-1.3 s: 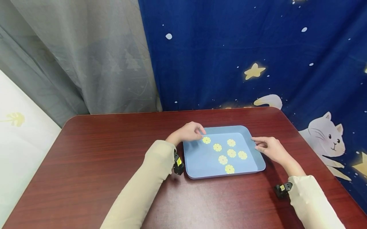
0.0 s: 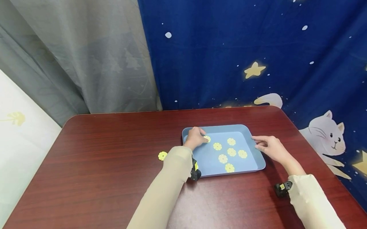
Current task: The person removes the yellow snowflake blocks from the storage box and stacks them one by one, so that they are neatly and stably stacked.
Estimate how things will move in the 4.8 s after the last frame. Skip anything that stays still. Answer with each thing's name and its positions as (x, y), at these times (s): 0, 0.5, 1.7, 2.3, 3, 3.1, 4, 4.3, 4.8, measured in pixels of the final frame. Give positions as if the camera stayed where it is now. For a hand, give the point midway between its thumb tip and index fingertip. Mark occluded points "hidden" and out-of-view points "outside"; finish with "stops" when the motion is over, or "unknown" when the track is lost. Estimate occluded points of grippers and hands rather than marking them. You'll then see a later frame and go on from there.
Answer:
yellow snowflake block: (207, 139) (207, 139) (209, 142) (209, 141) (205, 139) (205, 138) (195, 133) (189, 132) (182, 133)
left hand: (203, 138) (203, 139) (205, 144) (204, 142) (202, 138) (201, 137) (191, 131) (186, 130) (178, 130)

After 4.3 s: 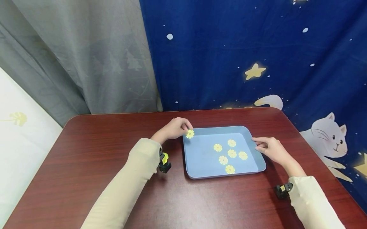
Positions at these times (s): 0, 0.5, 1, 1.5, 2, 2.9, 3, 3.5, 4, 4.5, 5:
yellow snowflake block: (190, 134) (182, 134) (176, 138) (168, 145) (164, 151) (163, 154) stops
left hand: (186, 131) (179, 131) (172, 135) (164, 142) (158, 148) (157, 152) (157, 152) (157, 152) (157, 153) (161, 148) (174, 145)

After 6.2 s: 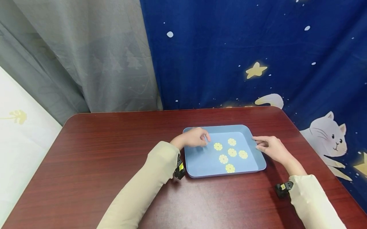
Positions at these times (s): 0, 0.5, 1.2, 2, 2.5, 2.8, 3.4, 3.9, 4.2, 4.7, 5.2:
yellow snowflake block: (218, 146) (218, 146) (218, 146) (218, 146) (218, 146) (218, 146) (218, 146) (218, 145) (215, 145) (210, 142) (207, 141)
left hand: (205, 143) (211, 144) (214, 146) (214, 146) (214, 147) (214, 147) (214, 146) (212, 144) (211, 143) (206, 140) (203, 138)

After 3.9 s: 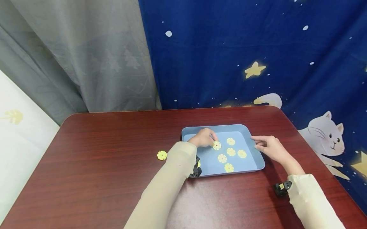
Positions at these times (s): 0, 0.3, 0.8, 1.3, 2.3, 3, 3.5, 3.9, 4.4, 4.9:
yellow snowflake block: (217, 145) (214, 144) (209, 142) (206, 141) (196, 142) (183, 144) (170, 147) (162, 148) (162, 151) (162, 154)
left hand: (211, 144) (210, 142) (205, 140) (202, 138) (193, 138) (179, 140) (165, 143) (157, 145) (157, 149) (157, 150)

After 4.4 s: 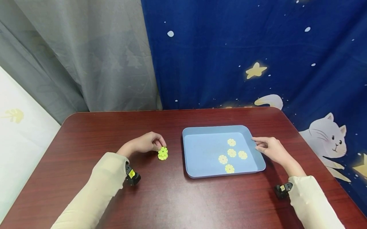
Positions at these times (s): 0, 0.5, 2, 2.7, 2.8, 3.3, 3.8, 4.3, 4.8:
left hand: (158, 148) (158, 150) (157, 150) (171, 142) (174, 141) (190, 139) (204, 141) (212, 148) (215, 153)

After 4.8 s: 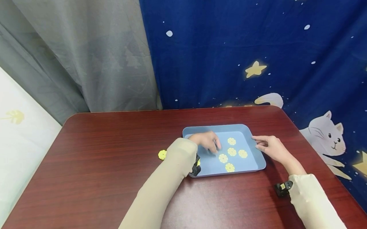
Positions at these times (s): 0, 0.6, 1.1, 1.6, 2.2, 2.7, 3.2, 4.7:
yellow snowflake block: (223, 158) (223, 158) (223, 158) (224, 158) (223, 157) (223, 157) (222, 156) (214, 152)
left hand: (215, 152) (219, 155) (219, 157) (219, 158) (218, 158) (217, 157) (217, 155) (210, 149)

